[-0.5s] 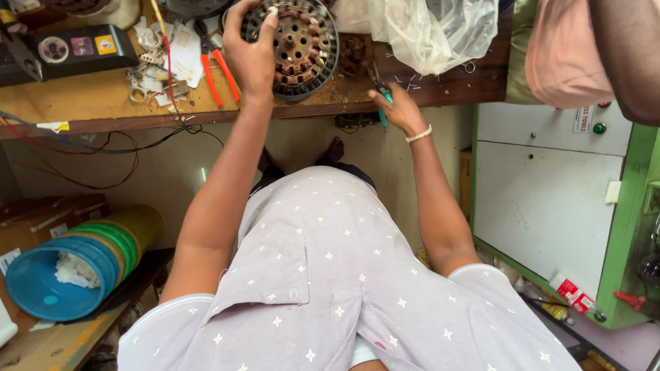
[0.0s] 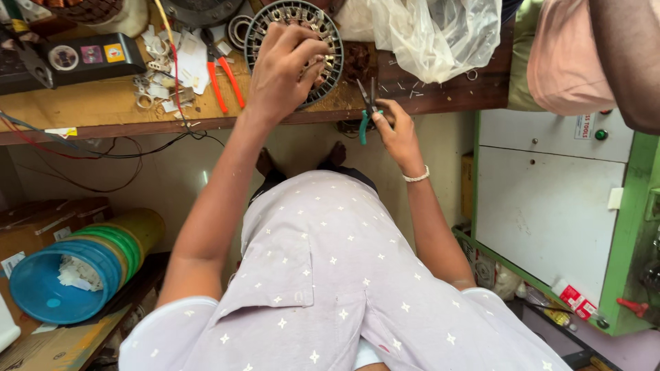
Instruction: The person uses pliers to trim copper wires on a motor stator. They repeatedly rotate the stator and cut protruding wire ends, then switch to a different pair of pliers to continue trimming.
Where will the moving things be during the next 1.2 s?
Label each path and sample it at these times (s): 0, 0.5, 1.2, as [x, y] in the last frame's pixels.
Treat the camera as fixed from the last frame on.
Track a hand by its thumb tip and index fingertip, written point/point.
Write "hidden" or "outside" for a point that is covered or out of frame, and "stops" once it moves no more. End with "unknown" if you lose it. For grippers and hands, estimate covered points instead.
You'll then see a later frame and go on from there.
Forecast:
green-handled pliers: [368, 109] [381, 109] [337, 104]
left hand: [321, 66]/[326, 51] [316, 22]/[312, 16] [298, 25]/[275, 4]
right hand: [375, 116]/[377, 104] [386, 117]/[390, 103] [340, 116]/[342, 94]

